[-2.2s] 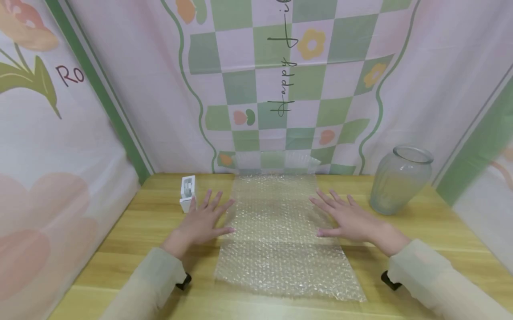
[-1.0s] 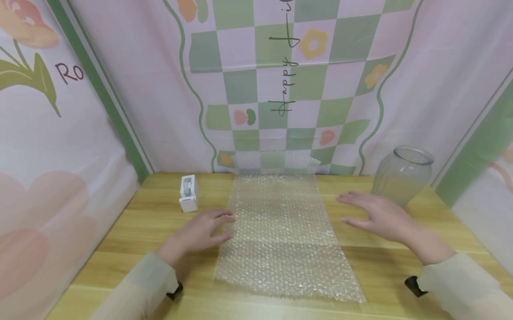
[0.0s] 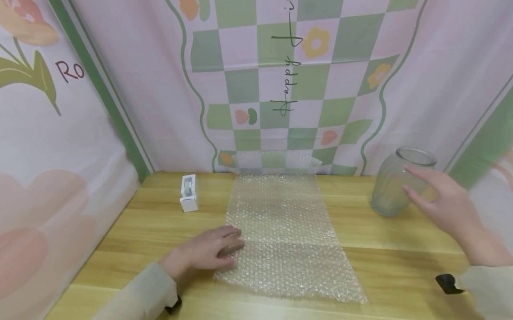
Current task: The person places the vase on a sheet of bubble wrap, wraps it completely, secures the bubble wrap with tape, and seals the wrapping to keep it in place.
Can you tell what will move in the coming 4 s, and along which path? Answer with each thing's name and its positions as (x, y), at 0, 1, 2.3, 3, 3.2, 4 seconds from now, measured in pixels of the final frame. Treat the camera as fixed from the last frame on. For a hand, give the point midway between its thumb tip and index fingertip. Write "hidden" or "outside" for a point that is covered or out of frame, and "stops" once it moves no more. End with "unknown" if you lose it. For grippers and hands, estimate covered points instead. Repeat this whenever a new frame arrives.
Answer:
right hand: (413, 178) (440, 165) (427, 173) (423, 178) stops

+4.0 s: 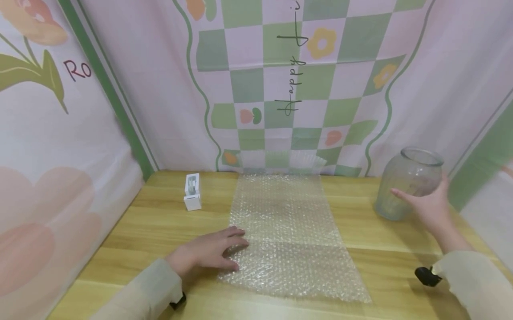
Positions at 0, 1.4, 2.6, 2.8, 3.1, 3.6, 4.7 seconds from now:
clear ribbed glass vase: (407, 184) (395, 188) (374, 196) (371, 197) (364, 198) (353, 204) (319, 217)
left hand: (255, 256) (255, 255) (255, 255) (256, 255) (256, 254) (258, 245) (288, 230)
right hand: (428, 177) (413, 181) (392, 190) (388, 191) (382, 195) (370, 201) (335, 211)

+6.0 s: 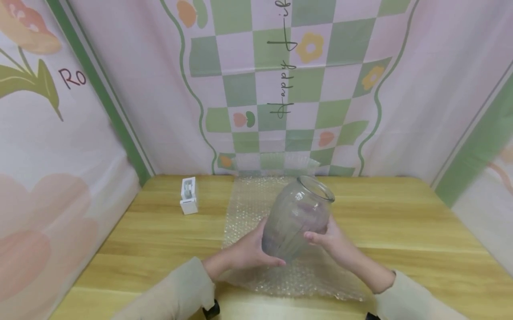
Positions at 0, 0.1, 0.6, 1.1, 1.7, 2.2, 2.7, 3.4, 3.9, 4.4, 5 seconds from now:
clear ribbed glass vase: (297, 220) (296, 222) (297, 229) (293, 235) (290, 237) (293, 244) (292, 247) stops
left hand: (293, 237) (290, 237) (285, 241) (275, 242) (274, 238) (277, 245) (275, 247) (276, 249) (282, 247) (295, 246) (296, 246)
right hand: (314, 214) (317, 215) (330, 216) (330, 226) (330, 234) (331, 241) (329, 243) (328, 245) (329, 246) (326, 246) (325, 267)

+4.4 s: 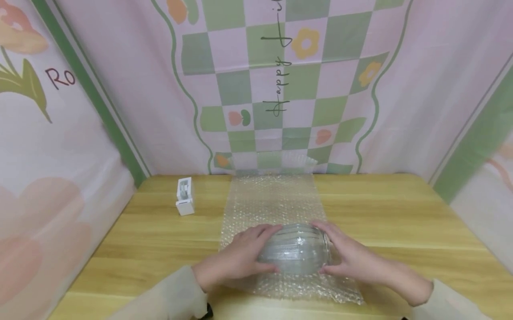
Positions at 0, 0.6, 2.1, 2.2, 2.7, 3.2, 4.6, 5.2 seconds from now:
sheet of bubble wrap: (277, 232) (277, 232) (276, 232) (275, 232) (275, 231) (275, 229) (275, 222) (274, 221)
right hand: (323, 246) (322, 267) (319, 267) (320, 267) (315, 258) (316, 250) (318, 243) (314, 247)

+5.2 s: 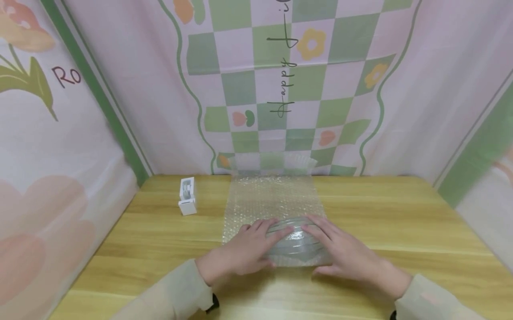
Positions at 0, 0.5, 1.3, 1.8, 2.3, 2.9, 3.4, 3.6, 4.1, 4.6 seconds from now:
left hand: (297, 246) (296, 243) (292, 239) (294, 237) (294, 237) (294, 233) (293, 232) (291, 230) (288, 229) (288, 227)
right hand: (317, 250) (316, 243) (315, 239) (317, 239) (319, 237) (318, 234) (317, 233) (314, 231) (314, 230) (315, 227)

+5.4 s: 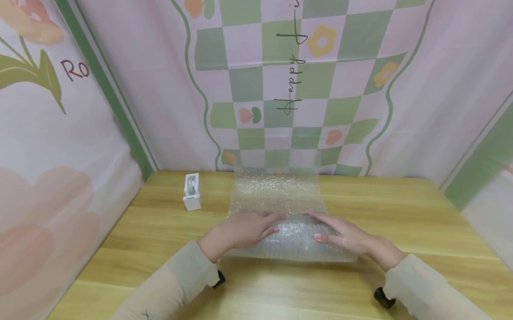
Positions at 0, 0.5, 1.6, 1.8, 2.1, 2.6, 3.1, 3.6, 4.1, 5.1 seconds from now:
left hand: (293, 222) (296, 222) (293, 233) stops
right hand: (320, 222) (319, 220) (320, 216) (320, 216) (317, 230) (319, 231) stops

